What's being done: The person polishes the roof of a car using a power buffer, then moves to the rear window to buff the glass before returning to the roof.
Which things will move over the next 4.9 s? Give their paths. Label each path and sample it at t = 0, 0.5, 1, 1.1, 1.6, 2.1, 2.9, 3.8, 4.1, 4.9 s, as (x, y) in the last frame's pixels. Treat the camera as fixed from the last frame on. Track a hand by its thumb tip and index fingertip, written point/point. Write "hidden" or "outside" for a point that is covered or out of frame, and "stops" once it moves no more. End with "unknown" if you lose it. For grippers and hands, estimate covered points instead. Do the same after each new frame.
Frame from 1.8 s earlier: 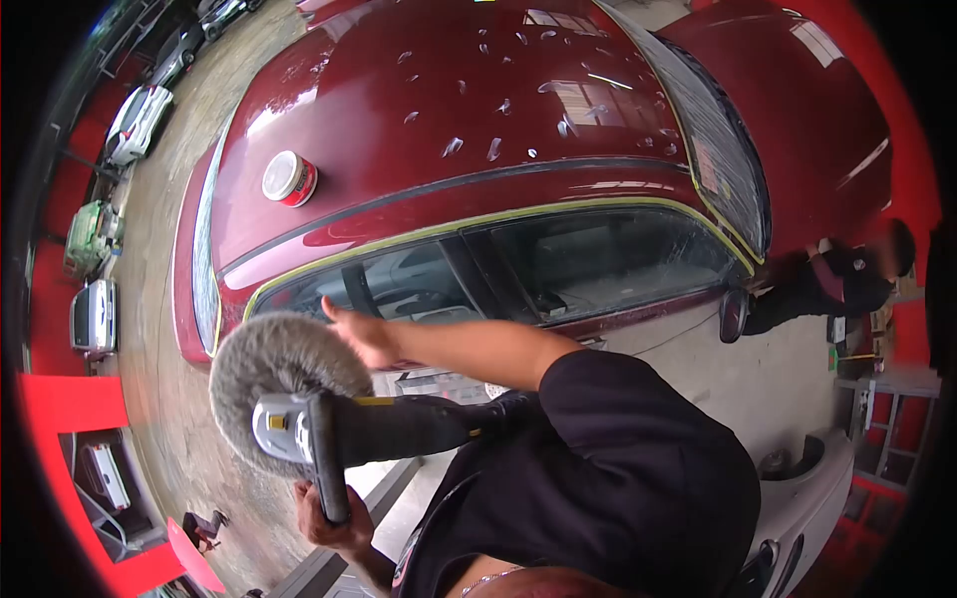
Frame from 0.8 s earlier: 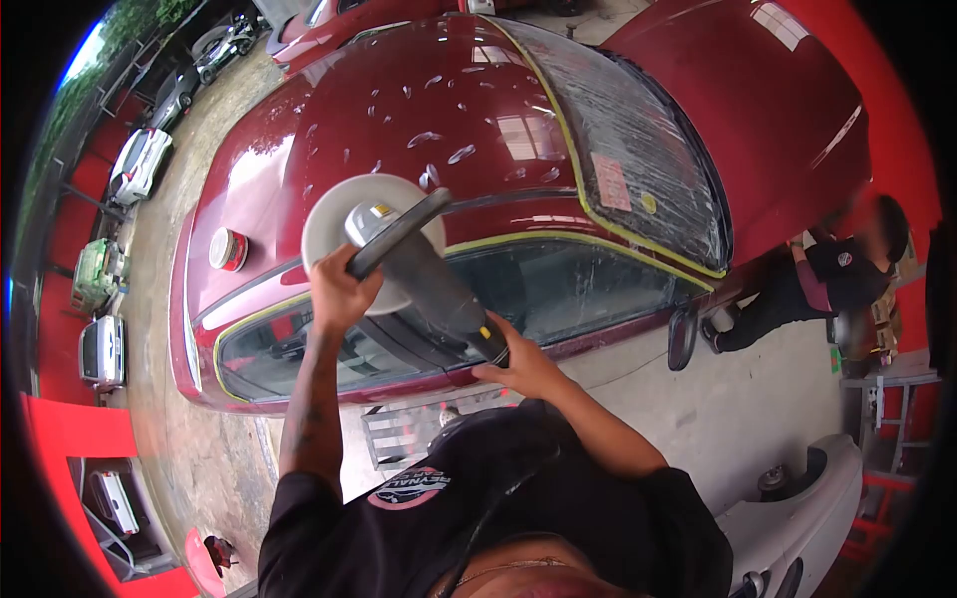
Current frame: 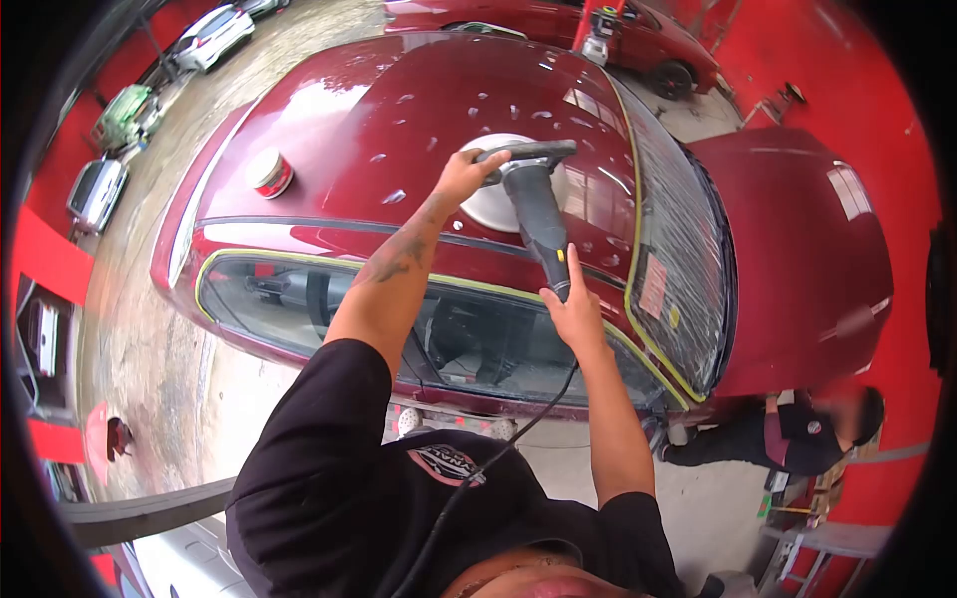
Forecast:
grey power buffer with white wool pad: (526, 188) (375, 175) (495, 185) (540, 189) (498, 140) (380, 136) (595, 138) (392, 98) (440, 92) (590, 116)
left hand: (506, 155)/(495, 162) (340, 154)/(344, 170) (458, 160)/(446, 152) (448, 184)/(432, 170) (402, 221)/(386, 231) stops
right hand: (544, 294)/(576, 244) (415, 265)/(410, 223) (504, 289)/(539, 247) (535, 293)/(570, 256) (501, 228)/(531, 195) (418, 211)/(432, 166) (586, 210)/(603, 200) (425, 157)/(439, 126) (463, 158)/(482, 133) (582, 173)/(597, 166)

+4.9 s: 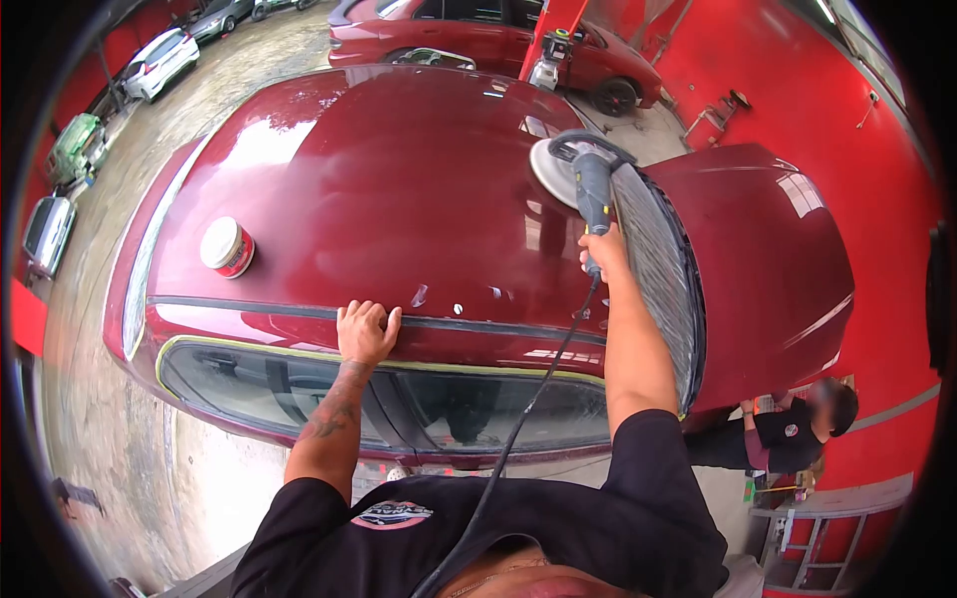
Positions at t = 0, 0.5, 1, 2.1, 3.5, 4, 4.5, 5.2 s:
grey power buffer with white wool pad: (589, 178) (377, 144) (431, 168) (439, 206) (583, 317) (408, 290) (321, 298) (512, 308)
left hand: (396, 308)/(380, 325) (394, 309)/(378, 324) (392, 308)/(378, 323) (395, 307)/(379, 325) (557, 297)/(531, 256) (361, 262)/(359, 261) (266, 289)/(272, 292) (496, 288)/(469, 278)
right hand: (582, 241)/(595, 231) (415, 214)/(425, 181) (471, 253)/(481, 224) (476, 308)/(496, 269) (570, 422)/(594, 392) (442, 407)/(459, 358) (370, 412)/(382, 362) (482, 425)/(513, 390)

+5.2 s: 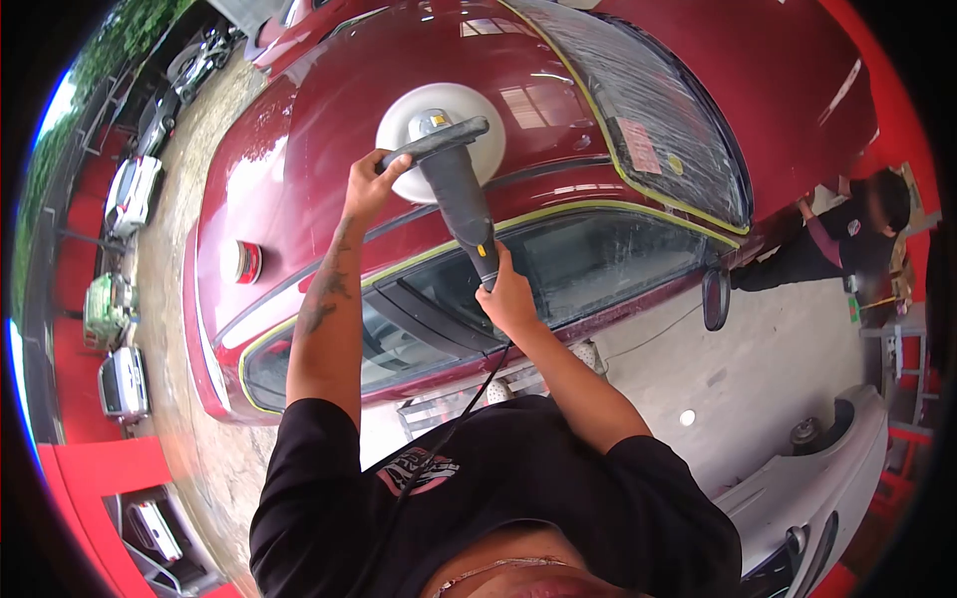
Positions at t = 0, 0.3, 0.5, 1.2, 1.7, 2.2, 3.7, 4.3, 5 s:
grey power buffer with white wool pad: (447, 166) (533, 141) (566, 139) (391, 197) (316, 223) (501, 133) (446, 68) (323, 98) (317, 83)
left hand: (409, 156)/(399, 163) (509, 116)/(487, 123) (550, 110)/(524, 118) (346, 213)/(346, 219) (263, 223)/(277, 244) (354, 192)/(347, 201) (352, 229)/(352, 245) stops
right hand: (484, 288)/(499, 242) (539, 263)/(562, 223) (563, 256)/(586, 219) (469, 298)/(469, 252) (377, 291)/(368, 230) (544, 235)/(568, 175) (487, 130)/(496, 96) (372, 140)/(374, 102) (355, 120)/(365, 87)

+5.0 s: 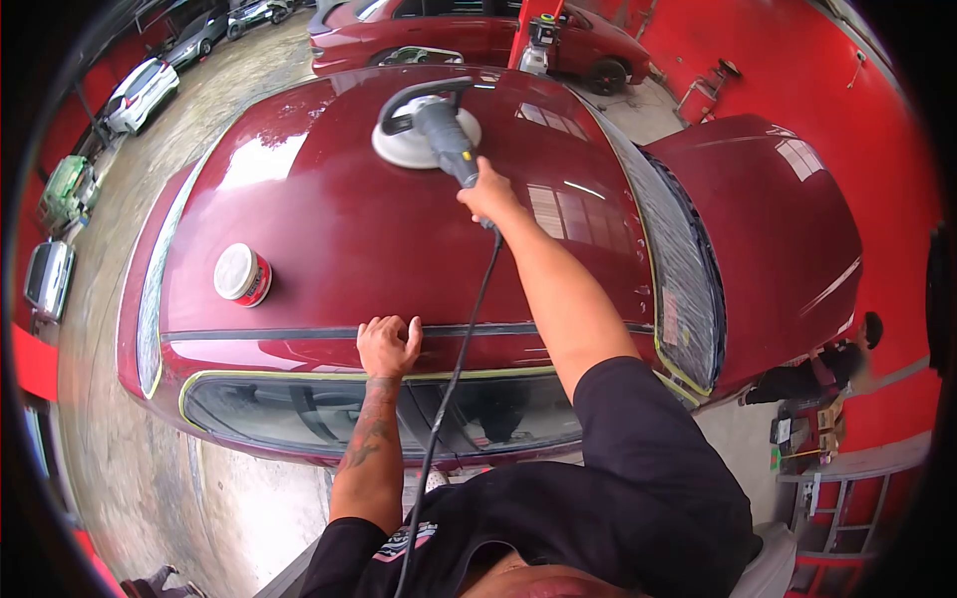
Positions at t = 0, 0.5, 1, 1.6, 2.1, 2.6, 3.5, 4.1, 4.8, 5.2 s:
grey power buffer with white wool pad: (438, 127) (608, 158) (543, 127) (385, 146) (557, 143) (567, 137) (429, 135) (618, 190) (390, 176) (445, 188)
right hand: (463, 196)/(481, 162) (602, 209)/(616, 199) (551, 185)/(565, 169) (438, 208)/(440, 164) (563, 210)/(578, 190) (569, 198)/(585, 182) (466, 203)/(479, 164) (614, 253)/(628, 240) (439, 256)/(451, 204) (497, 280)/(511, 230)

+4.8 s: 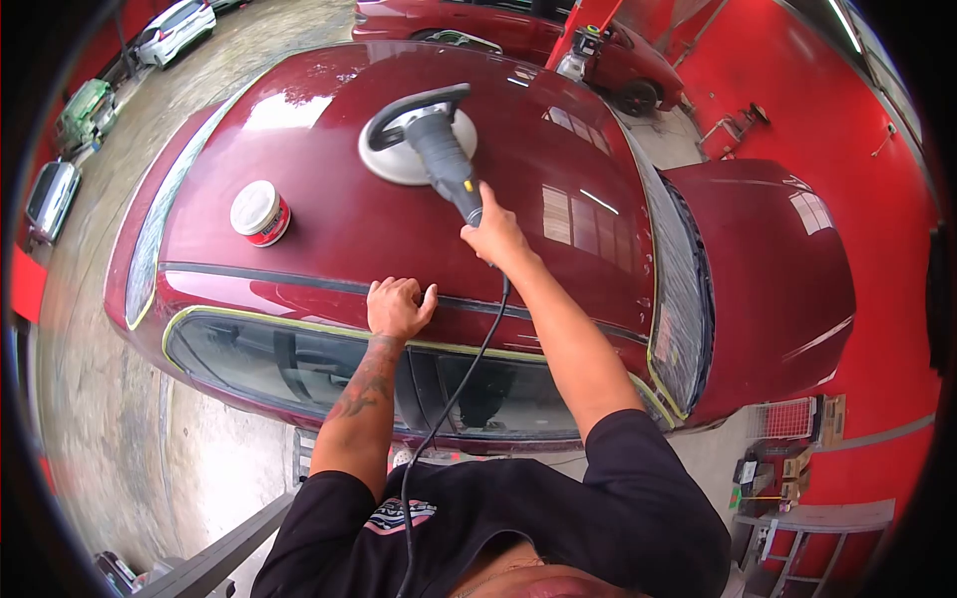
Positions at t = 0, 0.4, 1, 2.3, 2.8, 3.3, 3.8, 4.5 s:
grey power buffer with white wool pad: (432, 144) (484, 166) (644, 245) (577, 251) (624, 291) (437, 256) (413, 278) (400, 276)
left hand: (432, 288)/(414, 302) (432, 287)/(414, 301) (434, 288)/(416, 304) (426, 283)/(411, 301) (503, 288)/(490, 290) (399, 211)/(392, 210) (369, 257)/(361, 250) (351, 261)/(345, 254)
right hand: (465, 228)/(485, 182) (517, 261)/(538, 217) (629, 324)/(645, 307) (588, 363)/(616, 323) (604, 389)/(638, 360) (454, 376)/(488, 320) (425, 401)/(459, 351) (411, 403)/(443, 351)

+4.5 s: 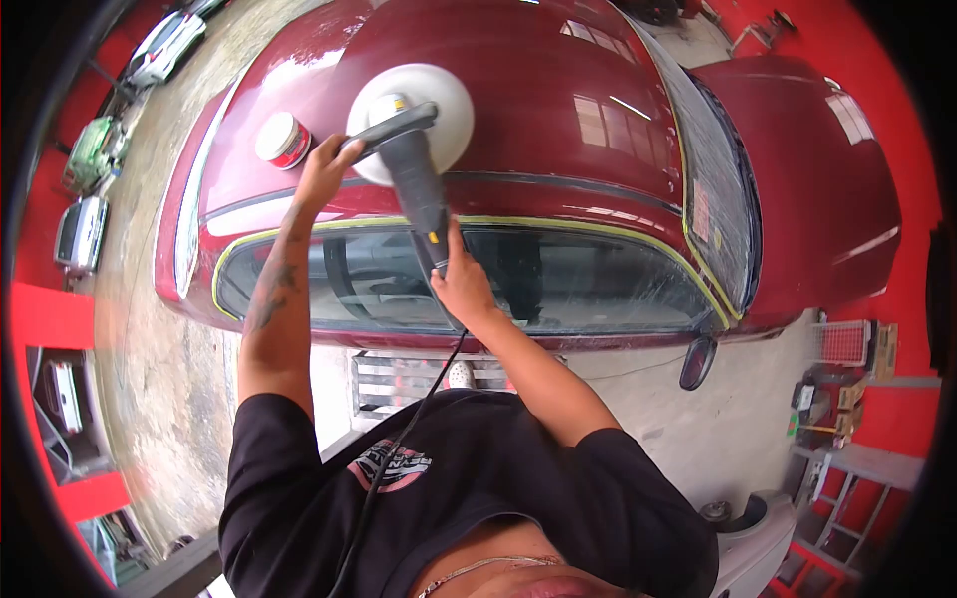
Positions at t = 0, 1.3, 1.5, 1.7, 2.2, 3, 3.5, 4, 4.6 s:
grey power buffer with white wool pad: (407, 151) (660, 176) (605, 157) (524, 148) (402, 140) (656, 158) (592, 132) (408, 122) (633, 131)
left hand: (359, 143)/(356, 144) (664, 139)/(634, 129) (586, 121)/(560, 119) (476, 118)/(460, 123) (336, 104)/(331, 132) (665, 122)/(636, 117) (581, 92)/(557, 99) (359, 103)/(353, 116) (428, 154)/(416, 165)
right hand: (435, 276)/(460, 217) (613, 271)/(644, 246) (585, 276)/(614, 238) (538, 273)/(558, 226) (465, 223)/(475, 169) (653, 267)/(679, 234) (616, 246)/(636, 204) (464, 208)/(480, 157) (630, 233)/(648, 217)

